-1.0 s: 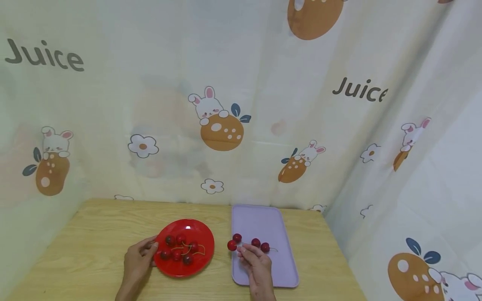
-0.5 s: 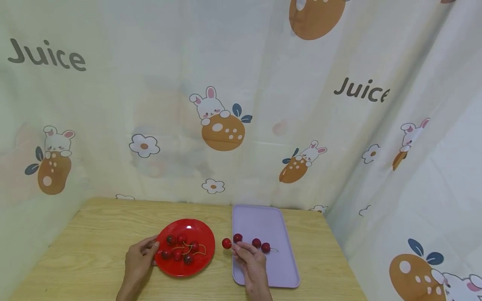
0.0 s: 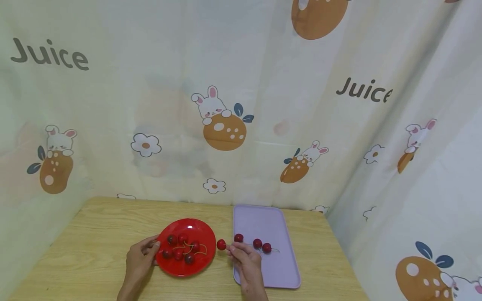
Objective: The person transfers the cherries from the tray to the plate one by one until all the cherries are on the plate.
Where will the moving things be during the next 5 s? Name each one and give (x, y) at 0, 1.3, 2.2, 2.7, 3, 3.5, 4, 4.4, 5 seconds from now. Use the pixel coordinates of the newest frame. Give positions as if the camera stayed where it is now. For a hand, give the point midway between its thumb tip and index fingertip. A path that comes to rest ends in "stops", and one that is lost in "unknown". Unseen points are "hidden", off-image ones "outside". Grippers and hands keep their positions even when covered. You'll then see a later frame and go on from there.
red cherry: (221, 244) (211, 242) (206, 241) stops
right hand: (239, 241) (226, 238) (220, 239) (218, 241) (219, 242) (222, 241) (232, 239) (243, 236) (260, 236)

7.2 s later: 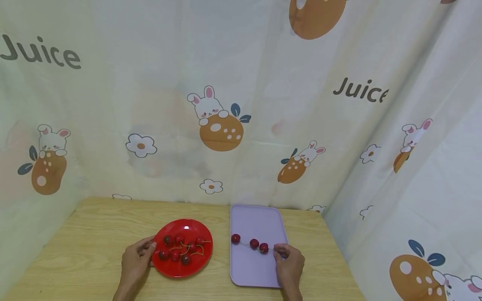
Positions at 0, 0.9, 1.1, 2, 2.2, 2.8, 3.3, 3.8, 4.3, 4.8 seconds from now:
red cherry: (264, 248) (264, 243) (266, 242) (266, 238) (266, 238) (263, 236) (259, 236) (256, 234) (251, 236) (243, 234)
right hand: (281, 246) (281, 243) (283, 242) (282, 239) (282, 239) (279, 238) (275, 237) (272, 237) (268, 238) (260, 236)

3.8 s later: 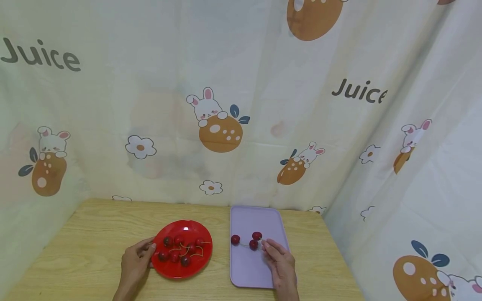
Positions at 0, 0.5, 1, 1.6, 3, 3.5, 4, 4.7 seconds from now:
red cherry: (257, 236) (252, 237) (244, 236) (238, 235) (220, 233) (215, 234) (209, 233) (202, 232)
right hand: (273, 238) (268, 240) (261, 238) (255, 237) (238, 234) (232, 234) (226, 233) (219, 231)

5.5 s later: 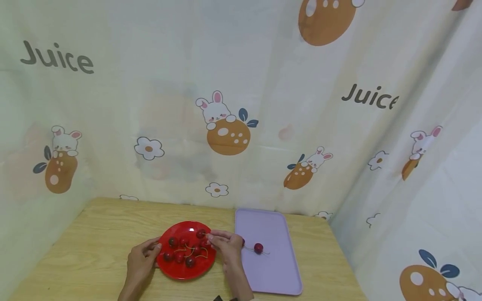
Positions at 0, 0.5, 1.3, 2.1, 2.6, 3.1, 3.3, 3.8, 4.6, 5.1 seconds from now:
right hand: (219, 231) (217, 230) (213, 234) (216, 233) (229, 233) (246, 233) (252, 233) (265, 234) (277, 240) (277, 245)

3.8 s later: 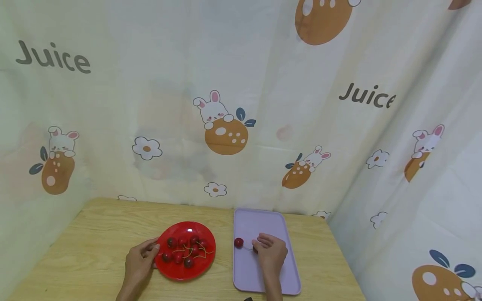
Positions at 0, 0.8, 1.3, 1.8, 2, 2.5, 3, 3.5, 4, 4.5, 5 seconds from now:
right hand: (264, 234) (276, 239) (276, 244) (273, 247) (273, 247) (274, 247) (274, 244) (274, 243) (275, 242) (274, 241) (271, 240)

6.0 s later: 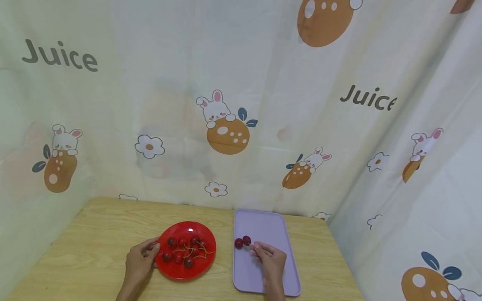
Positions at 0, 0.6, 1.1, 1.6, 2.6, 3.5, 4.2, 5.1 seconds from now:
red cherry: (246, 240) (239, 240) (234, 239) (230, 237) (223, 236) (220, 234) (211, 233) (200, 234)
right hand: (263, 240) (255, 239) (251, 238) (246, 237) (241, 237) (237, 233) (228, 232) (217, 231)

